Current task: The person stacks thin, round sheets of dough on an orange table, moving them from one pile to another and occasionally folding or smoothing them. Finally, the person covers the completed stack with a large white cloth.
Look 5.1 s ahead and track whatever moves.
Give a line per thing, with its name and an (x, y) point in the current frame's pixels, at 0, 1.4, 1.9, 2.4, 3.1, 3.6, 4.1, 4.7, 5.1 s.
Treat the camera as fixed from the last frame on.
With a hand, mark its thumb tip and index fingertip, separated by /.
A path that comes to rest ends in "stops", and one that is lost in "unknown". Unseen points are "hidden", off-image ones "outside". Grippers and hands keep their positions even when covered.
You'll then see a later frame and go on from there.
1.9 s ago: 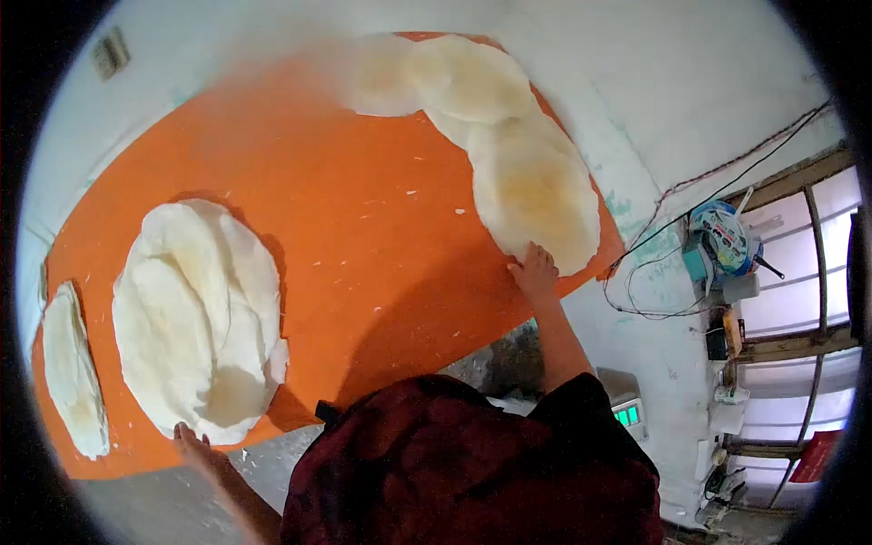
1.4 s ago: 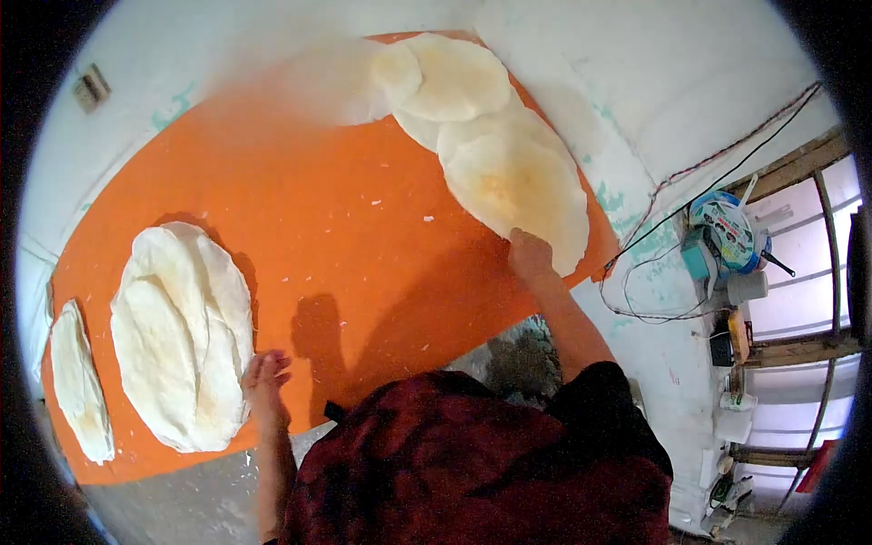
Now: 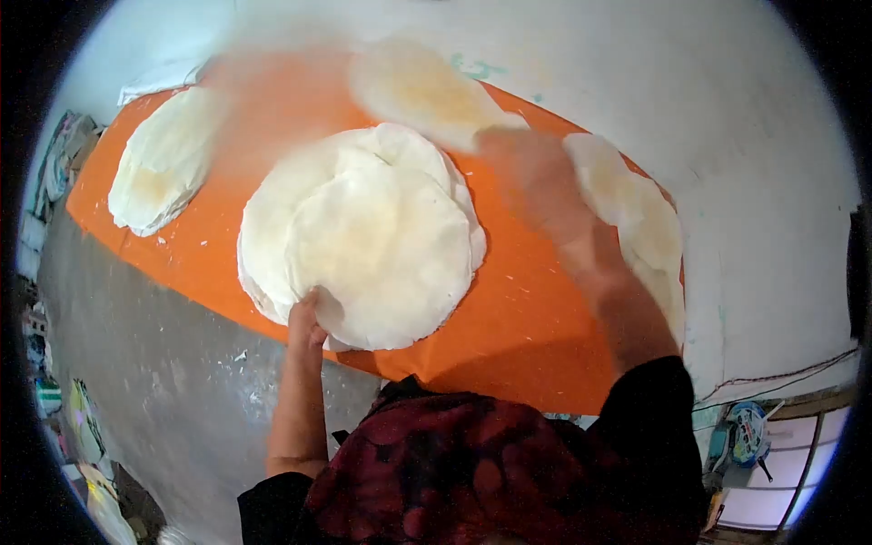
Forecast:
thin round dough sheet: (428, 95) (387, 200) (387, 200) (387, 200) (387, 200) (387, 200) hidden hidden hidden
thin round dough sheet: (646, 225) (646, 226) (614, 262) (561, 320) (559, 325) (535, 282) (327, 220) (283, 217) (283, 217)
thin round dough sheet: hidden (652, 226) (614, 262) (558, 321) (558, 331) (597, 300) (609, 220) (388, 241) (387, 234)
left hand: (312, 288)/(322, 284) (522, 329)/(517, 301) (528, 326)/(527, 300) (517, 299)/(527, 303) (544, 320)/(535, 309) (523, 250)/(520, 265) (256, 229)/(266, 225) (260, 229)/(252, 225) (488, 294)/(486, 270)
right hand: (500, 162)/(495, 152) (655, 259)/(650, 261) (597, 287)/(592, 291) (568, 398)/(561, 409) (547, 333)/(539, 325) (644, 312)/(637, 309) (666, 216)/(663, 205) (398, 315)/(385, 293) (480, 279)/(478, 272)

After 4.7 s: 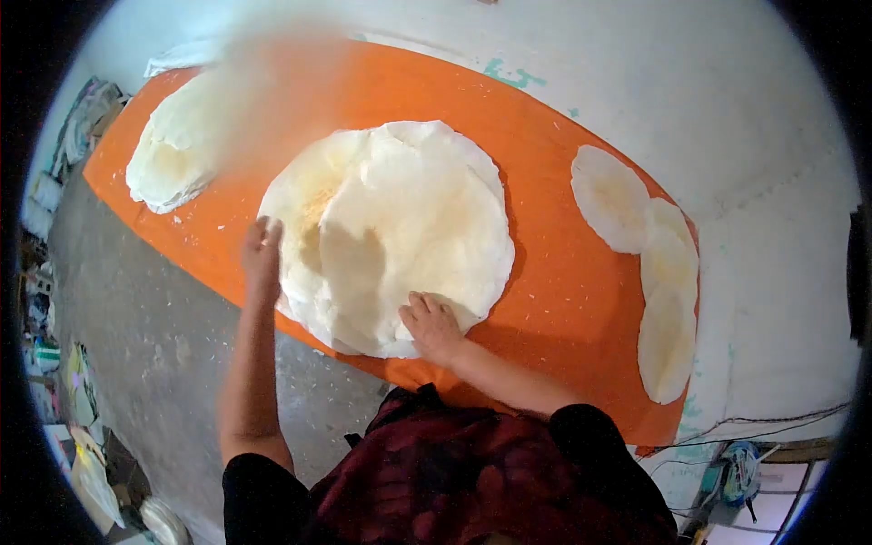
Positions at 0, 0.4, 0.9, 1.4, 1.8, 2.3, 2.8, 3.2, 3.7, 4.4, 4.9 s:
thin round dough sheet: (610, 199) (610, 199) (610, 199) (601, 201) (583, 318) (536, 205) (393, 197) (407, 195) (407, 195) (407, 195) hidden
thin round dough sheet: (666, 343) (666, 343) (666, 343) (666, 343) (666, 343) (666, 343) (666, 343) (666, 343) (665, 343) (591, 331) (364, 201)
left hand: (281, 224)/(273, 219) (514, 318)/(515, 293) (481, 307)/(481, 282) (483, 319)/(486, 286) (546, 275)/(550, 291) (495, 214)/(496, 213) (358, 255)/(360, 252) (398, 241)/(365, 230) (495, 319)/(493, 310) (567, 312)/(565, 315) (330, 271)/(341, 256)
right hand: (418, 327)/(407, 304) (506, 299)/(504, 291) (631, 256)/(627, 257) (620, 236)/(620, 239) (639, 357)/(633, 349) (646, 277)/(637, 268) (598, 323)/(593, 317) (637, 367)/(654, 357) (650, 366)/(656, 358) (565, 389)/(571, 368) (555, 369)/(562, 346)

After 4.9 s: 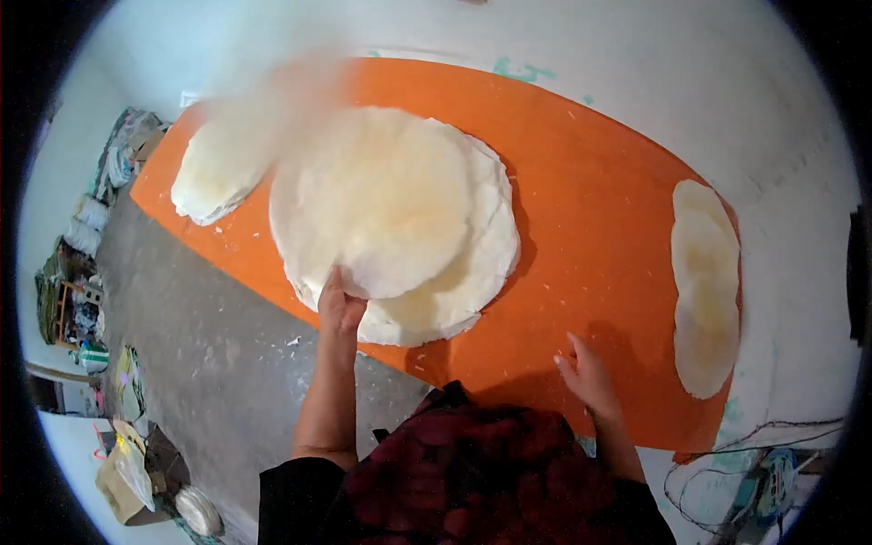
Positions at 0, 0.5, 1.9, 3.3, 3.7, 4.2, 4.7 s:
thin round dough sheet: (371, 202) (376, 228) (376, 228) hidden hidden hidden hidden
thin round dough sheet: (706, 334) (706, 334) (707, 335) (413, 242) stops
thin round dough sheet: (704, 245) (704, 245) (704, 245) (704, 245) (704, 245) (707, 270) (668, 303)
thin round dough sheet: hidden hidden hidden hidden hidden (711, 270) (651, 304)
thin round dough sheet: (696, 202) (696, 202) (696, 202) (696, 202) (696, 202) (696, 202) (674, 273)
left hand: (337, 263)/(349, 250) (372, 302)/(388, 315) (460, 353)/(466, 365) (467, 356)/(479, 369) (466, 350)/(472, 366) (454, 349)/(458, 367) (549, 318)/(566, 336)
right hand: (559, 359)/(570, 335) (654, 345)/(670, 341) (682, 298)/(694, 293) (451, 315)/(439, 296) (692, 310)/(685, 308) (714, 311)/(710, 315) (618, 333)/(602, 339)

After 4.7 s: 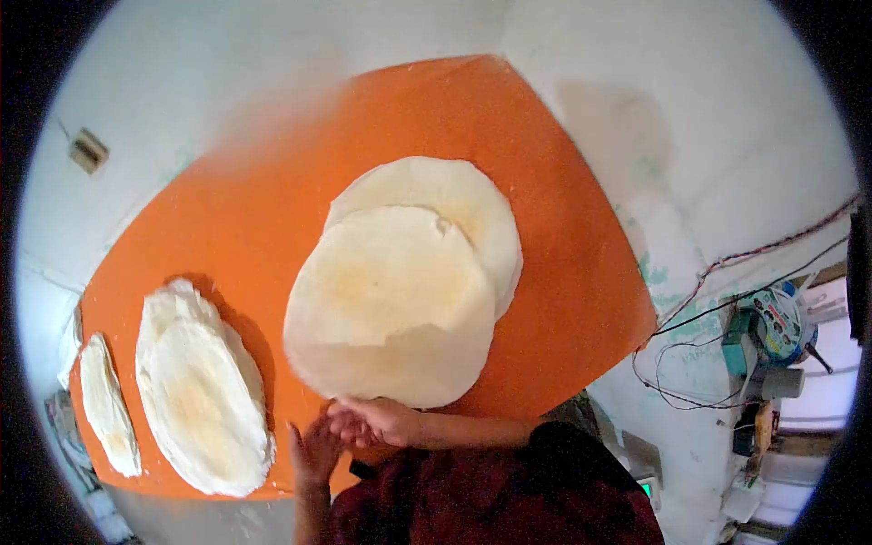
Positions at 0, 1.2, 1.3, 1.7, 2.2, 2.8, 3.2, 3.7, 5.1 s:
thin round dough sheet: (390, 307) (306, 401) (251, 434) (126, 400) (160, 411) (152, 446) hidden hidden hidden
thin round dough sheet: (390, 307) (364, 360) (403, 323) (393, 311) (161, 308) (165, 388) (178, 407) stops
thin round dough sheet: (436, 204) hidden hidden (295, 367) (295, 367) (295, 367) (295, 367) (333, 336) (173, 455)
thin round dough sheet: hidden hidden hidden hidden hidden hidden hidden (355, 316) (233, 427)
left hand: (291, 423)/(328, 415) (269, 392)/(287, 384) (216, 391)/(233, 385) (121, 452)/(120, 435) (184, 453)/(186, 444) (229, 500)/(238, 498) (243, 491)/(252, 489) (261, 493)/(269, 490) (141, 447)/(156, 442)
right hand: (349, 398)/(340, 415) (411, 335)/(407, 327) (477, 300)/(461, 289) (439, 262)/(460, 229) (83, 263)/(92, 237) (207, 429)/(196, 422) (225, 466)/(202, 447) (341, 378)/(341, 355) (239, 454)/(219, 419)

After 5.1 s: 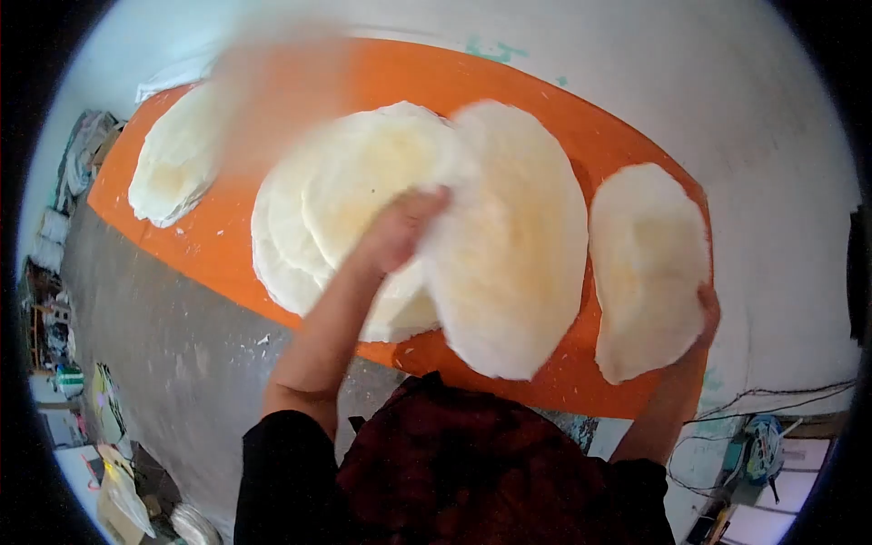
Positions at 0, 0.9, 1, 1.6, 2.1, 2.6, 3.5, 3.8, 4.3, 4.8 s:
stack of round dough sheets: (354, 225) (354, 225) (354, 225) (354, 225) (370, 227) (377, 224) (339, 153) (231, 100) (191, 155) (193, 153)
thin round dough sheet: (504, 238) (301, 238) (301, 238) hidden hidden hidden hidden hidden hidden hidden
thin round dough sheet: (650, 270) (401, 206) (407, 209) (368, 214) hidden hidden hidden hidden hidden hidden
left hand: (439, 191)/(458, 207) (293, 317)/(297, 316) (296, 316)/(301, 316) (295, 302)/(306, 304) (264, 295)/(294, 277) unknown
right hand: (697, 283)/(674, 260) (392, 275)/(391, 271) (392, 285)/(393, 282) (333, 311)/(331, 293) (358, 250)/(364, 233) (350, 210)/(365, 191) (266, 106)/(282, 95) (156, 85)/(171, 59) (157, 154)/(162, 137) (176, 144)/(184, 123)

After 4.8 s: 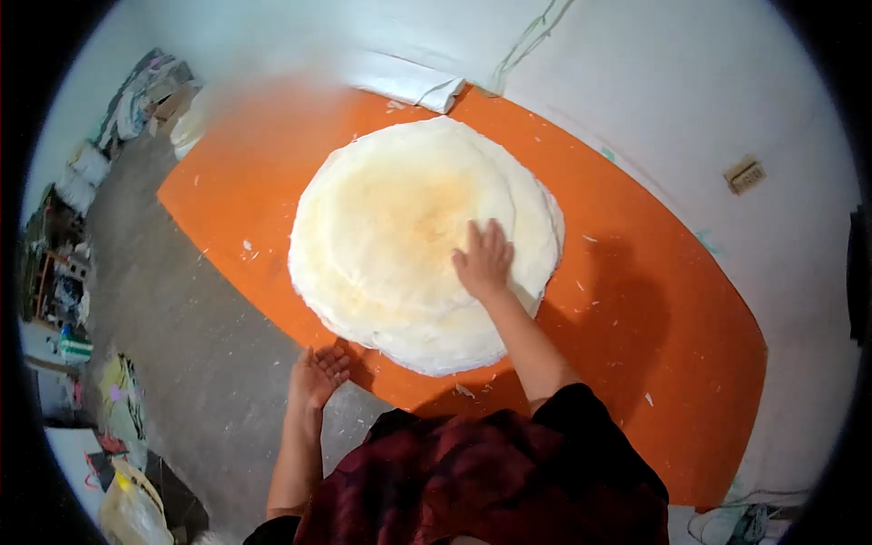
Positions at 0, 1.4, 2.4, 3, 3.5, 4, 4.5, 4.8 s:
stack of round dough sheets: (425, 238) (425, 238) (411, 231) (418, 200) (422, 230) (381, 212) (253, 159) (245, 155)
stack of round dough sheets: (428, 245) (428, 245) (402, 246) (402, 217) (412, 244) (365, 225) (243, 169) (237, 165)
left hand: (305, 342)/(329, 346) (299, 294)/(313, 302) (306, 286)/(320, 279) (344, 240)/(357, 244) (375, 233)/(396, 241) (328, 198)/(349, 207) (205, 131)/(221, 130) (169, 128)/(181, 130)
right hand: (460, 252)/(478, 222) (372, 315)/(387, 275) (373, 297)/(372, 278) (399, 256)/(399, 245) (404, 222)/(426, 189) (352, 204)/(375, 179) (231, 146)/(255, 131) (221, 152)/(234, 140)

